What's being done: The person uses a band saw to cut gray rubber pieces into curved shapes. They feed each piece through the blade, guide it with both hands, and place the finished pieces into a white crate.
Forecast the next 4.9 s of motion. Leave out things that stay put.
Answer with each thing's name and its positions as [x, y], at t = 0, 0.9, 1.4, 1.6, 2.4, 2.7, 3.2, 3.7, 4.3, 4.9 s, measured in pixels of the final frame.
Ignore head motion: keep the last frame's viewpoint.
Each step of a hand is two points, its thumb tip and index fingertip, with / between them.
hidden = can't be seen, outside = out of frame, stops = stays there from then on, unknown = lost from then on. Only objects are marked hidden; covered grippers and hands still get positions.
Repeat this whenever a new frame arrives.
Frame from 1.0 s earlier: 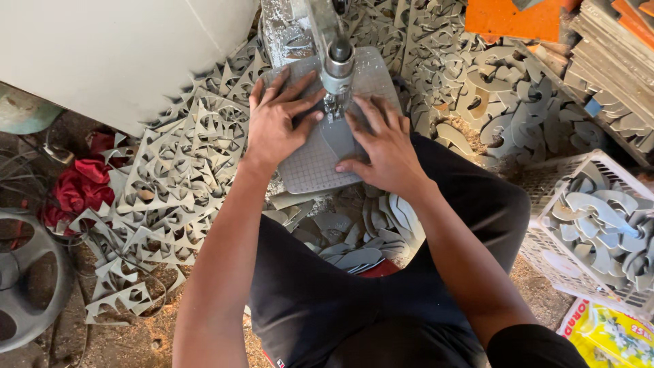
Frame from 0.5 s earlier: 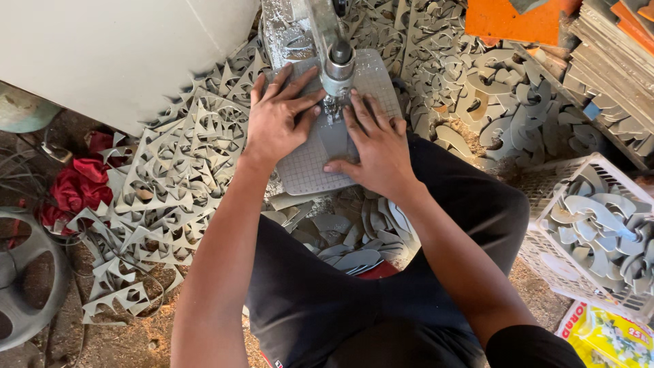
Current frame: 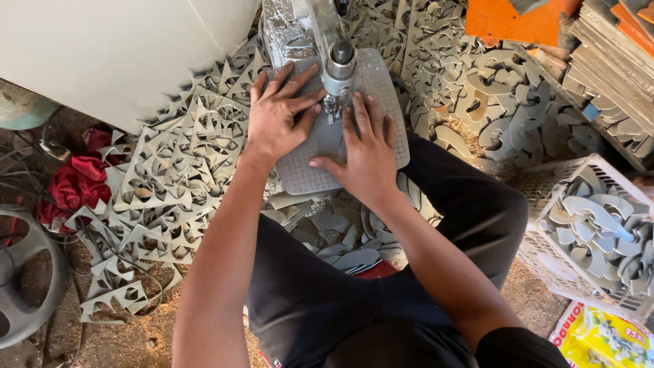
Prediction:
curved gray rubber piece: [326, 129] [331, 129] [336, 124] [336, 124] [335, 110] [334, 104] [328, 99] [297, 73] [371, 193] hidden
left hand: [317, 110]/[325, 95] [336, 150]/[312, 110] [323, 139]/[310, 110] [323, 138]/[310, 109] [316, 126]/[303, 104] [316, 120]/[301, 100] [316, 114]/[301, 91] [297, 92]/[271, 84] [339, 230]/[333, 226] [299, 118]/[293, 114]
right hand: [311, 163]/[350, 113] [351, 155]/[355, 111] [350, 151]/[353, 114] [350, 150]/[355, 113] [352, 150]/[354, 117] [352, 153]/[353, 121] [351, 153]/[352, 120] [386, 130]/[396, 88] [394, 192]/[387, 193] [338, 207]/[338, 205]

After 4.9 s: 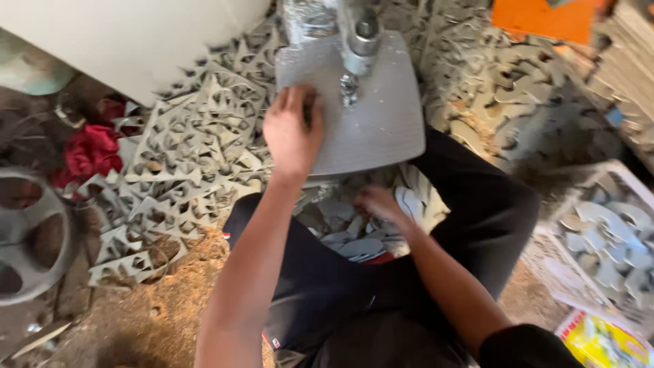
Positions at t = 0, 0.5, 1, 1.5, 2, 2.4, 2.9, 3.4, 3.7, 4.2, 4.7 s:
curved gray rubber piece: hidden hidden hidden hidden [376, 153] [369, 135] [384, 135] [375, 169] [366, 154] [362, 122] [363, 113]
left hand: [317, 98]/[311, 93] [314, 99]/[308, 92] [314, 99]/[306, 91] [314, 101]/[309, 95] [317, 112]/[316, 103] [348, 176]/[343, 140] [350, 155]/[363, 156] [361, 188]/[353, 174] [347, 170]/[316, 131] [340, 147]/[334, 132] [340, 136]/[335, 121]
right hand: [346, 192]/[346, 190] [265, 207]/[264, 190] [250, 230]/[242, 209] [324, 202]/[313, 174] [382, 170]/[394, 128] [387, 163]/[386, 141] [419, 143]/[437, 107] [408, 168]/[405, 163] [387, 136]/[383, 133] [379, 137]/[387, 121] [380, 126]/[389, 114]

